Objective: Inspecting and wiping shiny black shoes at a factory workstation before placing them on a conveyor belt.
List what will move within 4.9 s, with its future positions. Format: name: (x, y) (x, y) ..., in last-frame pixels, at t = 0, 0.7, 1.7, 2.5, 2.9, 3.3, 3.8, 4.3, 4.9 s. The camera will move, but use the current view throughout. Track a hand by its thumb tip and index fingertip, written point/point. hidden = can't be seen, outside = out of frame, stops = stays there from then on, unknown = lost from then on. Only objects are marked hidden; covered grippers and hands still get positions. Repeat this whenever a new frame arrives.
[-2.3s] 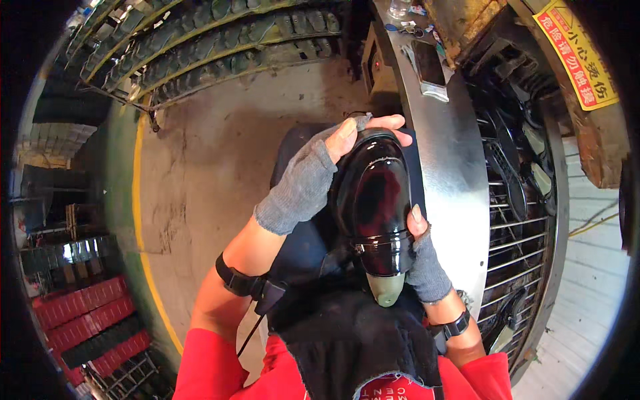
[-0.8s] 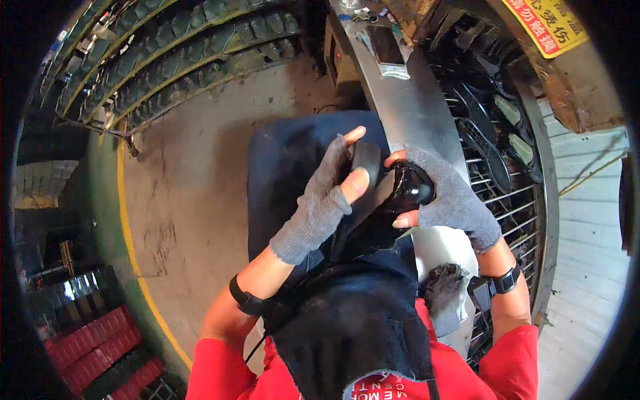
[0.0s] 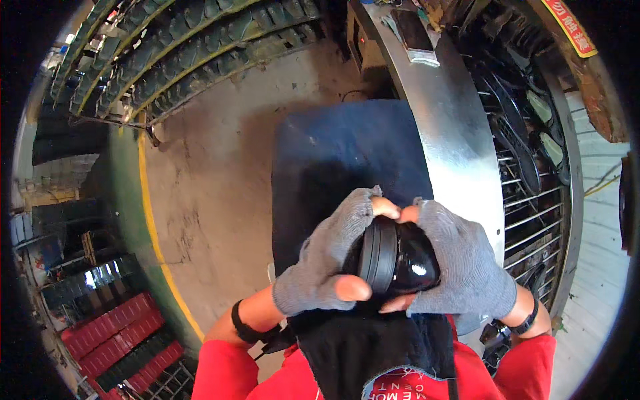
glossy black loafer on green last: (398, 258) (387, 294) (353, 213) (362, 232) (369, 203) (384, 224) (389, 202) (381, 199) (377, 206)
left hand: (378, 280)/(388, 209) (370, 219)/(381, 245) (291, 160)/(346, 159) (312, 232)/(325, 178) (299, 210)/(313, 141) (372, 77)/(396, 134) (364, 198)/(354, 185) (368, 217)/(352, 188) (353, 99)/(368, 116)
right hand: (394, 307)/(404, 215) (386, 333)/(395, 253) (395, 261)/(397, 245) (351, 245)/(360, 132) (413, 204)/(362, 182) (424, 183)/(371, 186) (414, 240)/(393, 210) (409, 241)/(394, 198) (400, 245)/(393, 197)

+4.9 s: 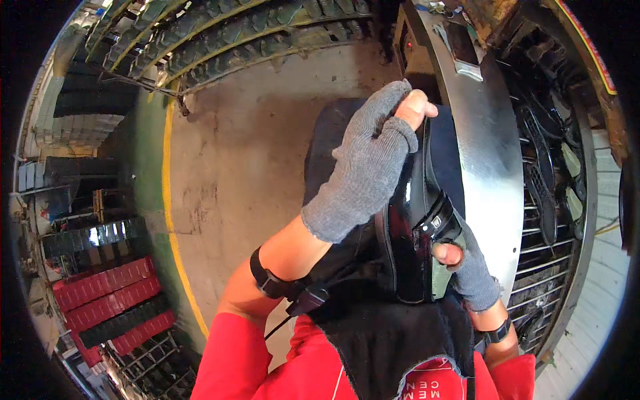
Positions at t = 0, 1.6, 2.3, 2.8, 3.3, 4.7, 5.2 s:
glossy black loafer on green last: (418, 210) (537, 293) hidden hidden hidden (533, 331) (533, 331)
black rubber sole: hidden (538, 218) (493, 202) (402, 184) (409, 194) (377, 179) (375, 188)
glossy black loafer on green last: hidden (573, 224) (573, 224) (573, 224) (547, 260) (412, 199) (417, 204)
left hand: (419, 99)/(428, 119) (409, 182)/(415, 179) (428, 184)/(435, 186) (403, 200)/(406, 194) (394, 167)/(388, 141) (375, 87)/(427, 94) (382, 99)/(441, 113)
right hand: (431, 253)/(427, 204) (536, 303)/(547, 301) (506, 232)/(524, 199) (582, 216)/(571, 209) (558, 265)/(555, 250) (452, 193)/(412, 192) (457, 203)/(415, 203)

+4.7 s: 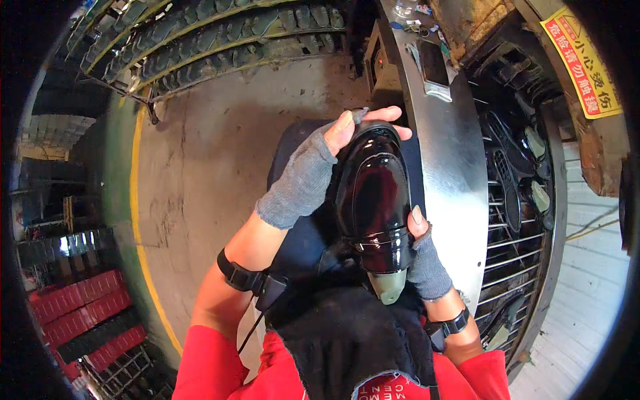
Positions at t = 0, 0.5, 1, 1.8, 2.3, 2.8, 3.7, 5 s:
black rubber sole: (342, 190) (340, 199) (336, 185) (407, 195) (383, 191) (363, 263) (369, 243) (383, 181)
glossy black loafer on green last: (376, 208) (381, 213) (374, 223) (436, 219) (417, 209) (416, 259) (400, 245) (363, 202)
left hand: (343, 106)/(392, 111) (350, 117)/(404, 128) (381, 243)/(388, 146) (375, 248)/(397, 171) (395, 186)/(396, 170) (373, 284)/(391, 224) (360, 172)/(377, 204) (319, 166)/(367, 158)
right hand: (415, 201)/(376, 202) (419, 210)/(380, 212) (406, 223)/(365, 228) (470, 213)/(461, 176) (400, 235)/(416, 175) (388, 310)/(409, 222) (404, 246)/(400, 206) (373, 217)/(404, 138)

